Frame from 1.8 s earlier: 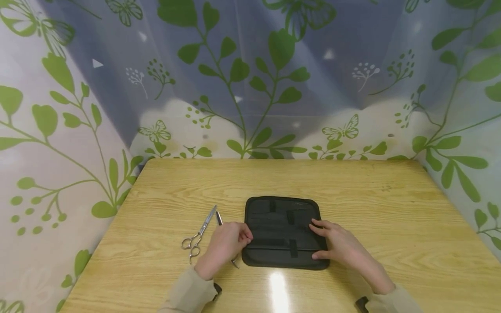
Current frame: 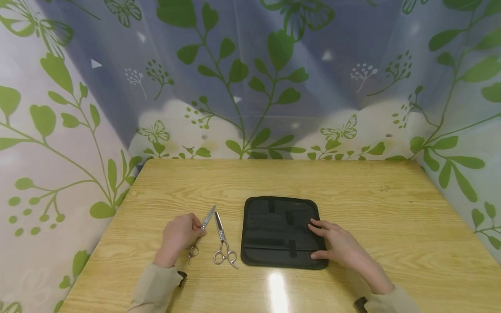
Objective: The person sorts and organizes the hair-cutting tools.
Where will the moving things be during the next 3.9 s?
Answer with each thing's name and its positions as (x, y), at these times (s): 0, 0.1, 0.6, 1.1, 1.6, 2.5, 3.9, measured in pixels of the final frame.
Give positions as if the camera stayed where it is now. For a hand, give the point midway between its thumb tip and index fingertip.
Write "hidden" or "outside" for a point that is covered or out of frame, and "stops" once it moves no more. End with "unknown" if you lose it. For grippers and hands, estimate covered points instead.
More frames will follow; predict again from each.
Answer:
silver hair-cutting scissors: (200, 231) (200, 231) (201, 232) (199, 228) (208, 218) (242, 208) (261, 211)
left hand: (206, 227) (206, 227) (205, 227) (204, 225) (214, 213) (245, 201) (264, 206)

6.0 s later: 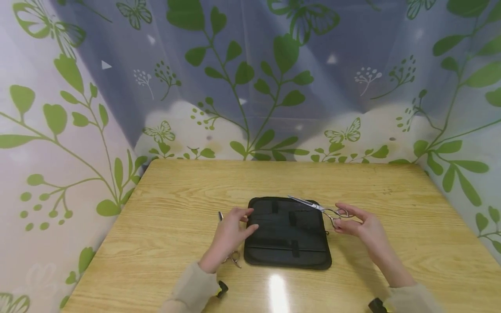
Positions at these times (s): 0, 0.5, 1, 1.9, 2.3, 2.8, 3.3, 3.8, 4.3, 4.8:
silver hair-cutting scissors: (319, 208) (326, 221) (328, 221) (317, 219) (308, 219) (306, 218) (302, 218) (300, 218) (295, 219) (288, 220)
left hand: (255, 215) (253, 224) stops
right hand: (332, 209) (337, 218) (339, 218) (328, 214) (321, 213) (322, 213) (318, 213) (315, 212) (311, 213) (302, 213)

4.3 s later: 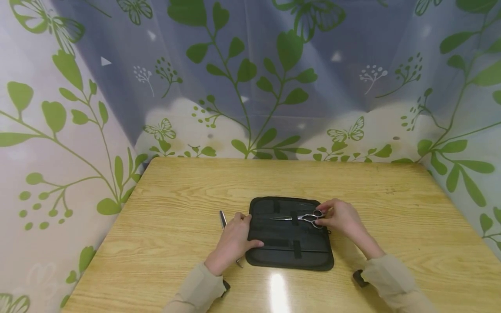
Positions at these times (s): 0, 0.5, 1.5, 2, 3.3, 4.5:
silver thinning shears: (224, 223) (224, 223) (224, 223) (224, 223) (228, 237) (231, 211)
right hand: (313, 212) (304, 213) (302, 215) (303, 215) (304, 214) (302, 206)

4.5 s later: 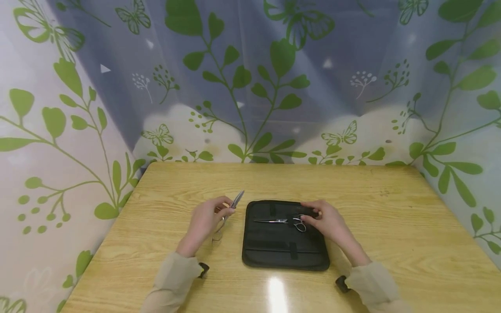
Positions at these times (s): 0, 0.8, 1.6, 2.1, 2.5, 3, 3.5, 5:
silver thinning shears: (228, 213) (274, 219) (279, 205) (279, 204) (277, 203) (253, 190) (241, 196) (252, 209)
left hand: (236, 206) (276, 218) (253, 192) (259, 198) (257, 195) (234, 185) (224, 192) (233, 203)
right hand: (298, 208) (280, 207) (300, 193) (299, 193) (296, 194) (302, 195) (303, 212) (304, 220)

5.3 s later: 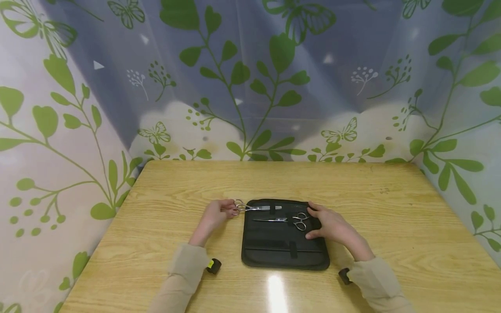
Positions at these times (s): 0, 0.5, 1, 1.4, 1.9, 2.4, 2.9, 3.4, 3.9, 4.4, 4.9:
silver thinning shears: (256, 208) (261, 208) (264, 209) (266, 209) (268, 209) (272, 208) (277, 208) stops
left hand: (235, 204) (241, 205) (243, 206) (244, 207) (245, 207) (250, 207) (254, 207) (256, 206) stops

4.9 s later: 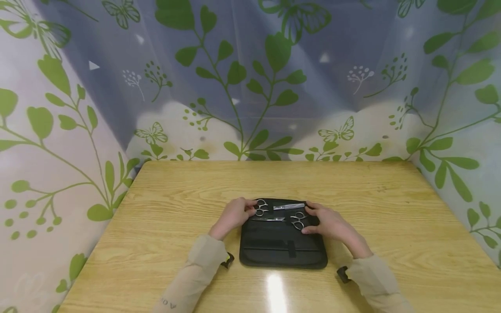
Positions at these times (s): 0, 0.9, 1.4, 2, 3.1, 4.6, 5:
black zippered tool case: (282, 233) (282, 234) (282, 233) (280, 221) (278, 209) (278, 215) (278, 219)
left hand: (257, 204) (244, 210) (248, 207) (245, 194) (243, 185) (246, 188) (246, 196)
right hand: (301, 215) (306, 204) (305, 201) (304, 194) (303, 184) (311, 191) (311, 199)

